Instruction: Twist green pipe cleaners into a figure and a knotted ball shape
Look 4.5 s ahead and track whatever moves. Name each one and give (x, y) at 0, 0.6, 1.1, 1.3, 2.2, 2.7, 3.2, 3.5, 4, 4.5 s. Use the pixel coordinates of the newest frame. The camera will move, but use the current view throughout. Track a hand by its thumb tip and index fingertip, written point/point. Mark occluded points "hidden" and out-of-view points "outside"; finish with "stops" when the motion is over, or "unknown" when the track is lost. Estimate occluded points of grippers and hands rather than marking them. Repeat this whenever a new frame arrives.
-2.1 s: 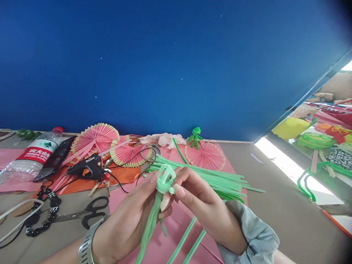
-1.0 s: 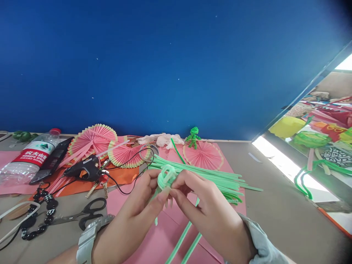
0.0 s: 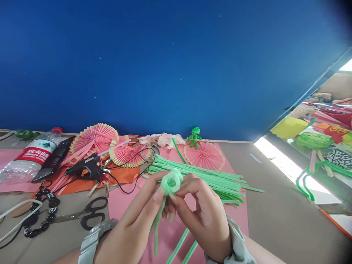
light green pipe cleaner bundle with knotted head: (171, 184) (173, 186) (173, 187) (173, 187) (171, 190) (169, 190) (170, 199) (173, 217) (180, 244) (178, 220)
left hand: (156, 192)/(165, 173) (162, 188)/(173, 173) (163, 183)/(176, 179) (163, 182)/(174, 177) (164, 184)/(174, 189) (160, 182)/(167, 189) (161, 194)/(168, 197) (157, 204)/(171, 210) (160, 231)/(174, 233) (165, 202)/(174, 215)
right hand: (174, 196)/(179, 201) (176, 197)/(182, 202) (179, 197)/(184, 195) (178, 199)/(181, 201) (173, 202)/(185, 202) (169, 201)/(181, 199) (168, 213)/(186, 212) (175, 220)/(185, 232) outside/(190, 245) (173, 225)/(187, 213)

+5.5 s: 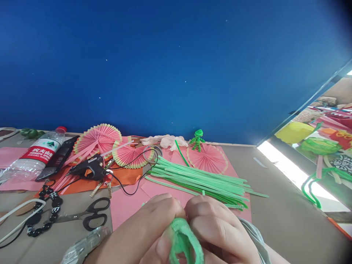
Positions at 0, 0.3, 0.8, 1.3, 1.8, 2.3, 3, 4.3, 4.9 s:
light green pipe cleaner bundle with knotted head: (185, 243) (191, 227) (181, 201) (176, 192) (172, 188) (174, 190) (161, 183) (159, 181) (157, 180)
single light green pipe cleaner: (191, 238) (191, 238) (191, 238) (191, 238) (191, 238) (191, 238) (203, 201) (173, 186) (172, 185)
left hand: (163, 204)/(180, 207) (164, 214)/(181, 201) (174, 189)/(191, 212) (168, 183)/(183, 194) (170, 191)/(178, 189) (162, 197)/(172, 186) (162, 175)/(163, 190) (155, 173)/(163, 185) (156, 173)/(159, 184)
right hand: (183, 244)/outside (195, 238)/(194, 232) (182, 208)/(188, 197) (188, 183)/(181, 173) (185, 190)/(175, 178) (187, 189)/(172, 181) (178, 259)/(167, 238) (185, 184)/(186, 194) (190, 190)/(182, 196)

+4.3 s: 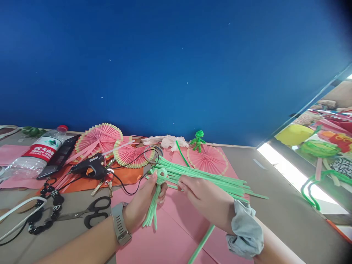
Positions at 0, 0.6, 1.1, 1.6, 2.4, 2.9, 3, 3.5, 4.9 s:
light green pipe cleaner bundle with knotted head: (160, 180) (158, 180) (159, 179) (151, 184) (157, 201) (161, 219) (160, 219) (153, 205) (177, 179)
single light green pipe cleaner: (174, 186) (173, 185) (175, 186) (172, 186) (176, 193) (176, 186) (176, 187) (193, 194) (187, 191)
left hand: (157, 172)/(164, 185) (157, 173)/(160, 184) (157, 171)/(162, 181) (151, 173)/(155, 164) (172, 193)/(176, 192) (168, 188)/(177, 189) (168, 187)/(175, 189) (163, 181)/(164, 188) (175, 189)/(177, 183)
right hand: (186, 184)/(187, 194) (191, 190)/(183, 196) (184, 184)/(177, 188) (186, 183)/(184, 194) (185, 189)/(182, 197) (192, 188)/(187, 196) (195, 190)/(188, 197) (201, 184)/(202, 194) (192, 189)/(192, 199)

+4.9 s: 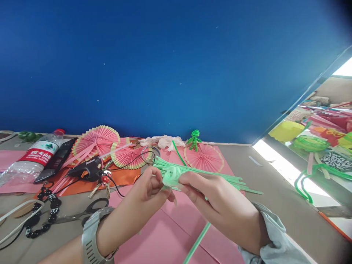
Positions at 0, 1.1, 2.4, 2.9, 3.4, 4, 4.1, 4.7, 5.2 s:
light green pipe cleaner bundle with knotted head: (171, 177) (166, 179) (165, 186) (184, 220) (172, 200) (169, 190) (167, 190) (165, 182) (166, 182)
single light green pipe cleaner: (180, 188) (171, 188) (180, 198) (189, 199) (185, 192) (262, 210) (269, 219) (176, 191) (172, 193)
left hand: (169, 187)/(171, 181) (157, 179)/(166, 170) (156, 180)/(166, 180) (186, 225)/(191, 217) (175, 205)/(175, 198) (168, 196)/(172, 184) (167, 195)/(171, 182) (165, 187)/(167, 192) (166, 186)/(167, 200)
right hand: (185, 186)/(185, 195) (172, 191)/(179, 202) (181, 197)/(191, 208) (194, 190)/(199, 200) (190, 197)/(185, 200) (184, 197)/(177, 197) (184, 199)/(175, 197) (185, 197)/(179, 200) (180, 198)/(176, 205)

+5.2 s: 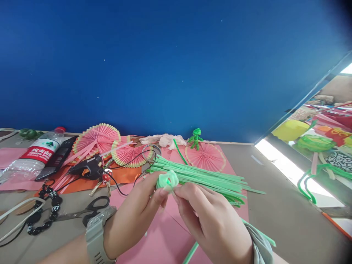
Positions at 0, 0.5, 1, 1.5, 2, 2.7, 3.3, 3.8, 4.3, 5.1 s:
light green pipe cleaner bundle with knotted head: (167, 181) (165, 182) (164, 182) (163, 178) (163, 177) (162, 179) (159, 182) (159, 181) (167, 201) (174, 196)
single light green pipe cleaner: (174, 192) hidden hidden hidden hidden (244, 225) (238, 221) (171, 185) (187, 203) (216, 176)
left hand: (168, 186)/(168, 199) (167, 187)/(177, 175) (166, 189)/(174, 169) (163, 182)/(173, 172) (160, 179)/(170, 176) (159, 174)/(169, 197) (155, 176)/(163, 187) (158, 174)/(166, 185) (161, 187)/(174, 201) (176, 199)/(185, 202)
right hand: (182, 198)/(178, 205) (180, 192)/(170, 175) (179, 196)/(167, 177) (178, 194)/(170, 193) (176, 193)/(166, 192) (178, 192)/(168, 188) (177, 195)/(166, 189) (175, 186)/(175, 190) (188, 197)/(196, 203) (181, 190)/(177, 198)

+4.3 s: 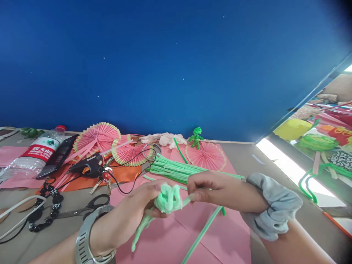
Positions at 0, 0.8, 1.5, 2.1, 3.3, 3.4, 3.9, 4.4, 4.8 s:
light green pipe cleaner bundle with knotted head: (167, 199) (174, 194) (169, 183) (159, 186) (179, 219) (179, 214) (169, 190) (169, 193) (172, 185)
single light green pipe cleaner: (187, 201) (217, 174) (229, 179) (173, 192) (193, 197) (193, 194) hidden hidden hidden
left hand: (161, 186)/(174, 199) (176, 197)/(184, 201) unknown
right hand: (188, 195)/(196, 202) (181, 188)/(177, 197) (187, 198)/(173, 193) (186, 193)/(176, 198) (188, 203)/(195, 207) (189, 196)/(197, 203) (177, 192)/(169, 181) (182, 188)/(169, 179) (185, 183)/(173, 173)

